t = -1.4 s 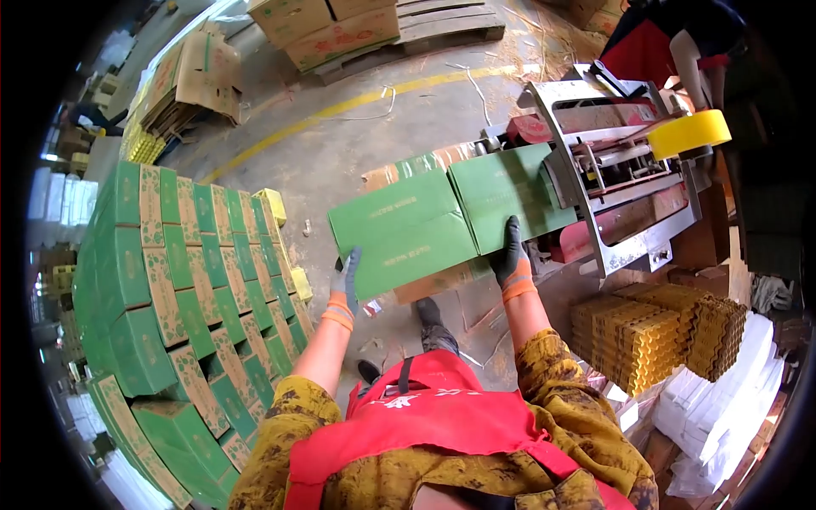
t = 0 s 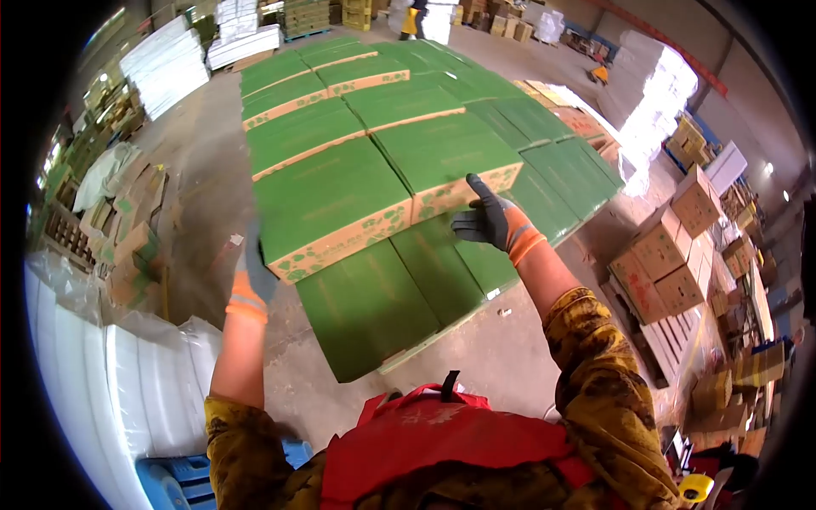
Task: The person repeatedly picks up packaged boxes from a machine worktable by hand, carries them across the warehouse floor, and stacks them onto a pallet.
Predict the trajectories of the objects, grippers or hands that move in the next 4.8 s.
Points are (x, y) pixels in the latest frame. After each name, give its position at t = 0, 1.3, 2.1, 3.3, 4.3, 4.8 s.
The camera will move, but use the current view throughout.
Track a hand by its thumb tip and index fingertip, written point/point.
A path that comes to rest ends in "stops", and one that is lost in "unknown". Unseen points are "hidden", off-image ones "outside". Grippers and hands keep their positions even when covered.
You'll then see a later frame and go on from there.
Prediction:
pair of green cartons: (386, 185) hidden hidden (378, 170) stops
pair of green cartons: hidden (617, 439) (622, 395) (457, 259) stops
left hand: (252, 225)/(275, 218) (608, 404)/(596, 404) (593, 371)/(589, 355) (349, 396)/(354, 401) (655, 418)/(645, 419) (634, 436)/(621, 440)
right hand: (476, 178)/(465, 203) (620, 472)/(616, 465) (632, 431)/(629, 423) (577, 368)/(566, 368) (568, 384)/(567, 389) (614, 393)/(589, 395)

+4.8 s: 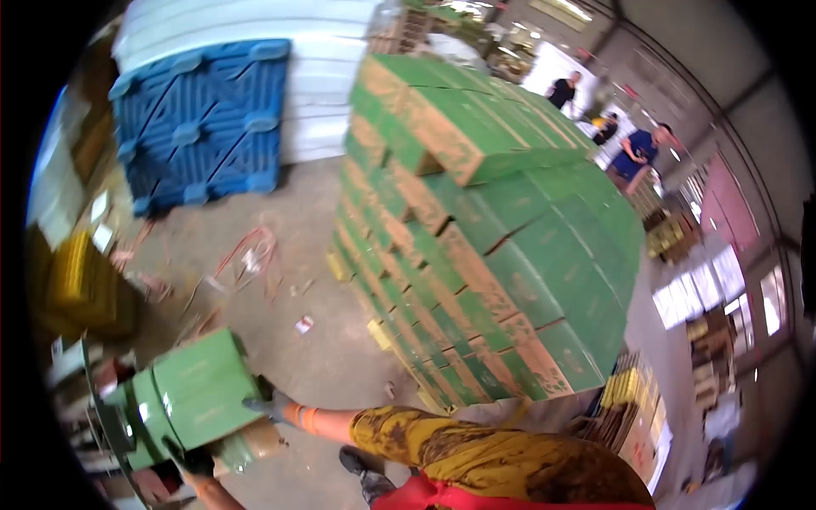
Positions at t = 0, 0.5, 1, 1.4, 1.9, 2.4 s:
pair of green cartons: (182, 398) (402, 372) (680, 287) (675, 250) (652, 207) (642, 203)
left hand: (171, 438)/(176, 425) (368, 469)/(354, 420) (664, 286)/(654, 286) (653, 235)/(644, 242) (630, 190)/(621, 197) (653, 221)/(643, 219)
right hand: (248, 400)/(260, 378) (520, 346)/(497, 304) (679, 317)/(664, 311) (680, 291)/(673, 286) (664, 235)/(656, 234) (655, 234)/(643, 234)

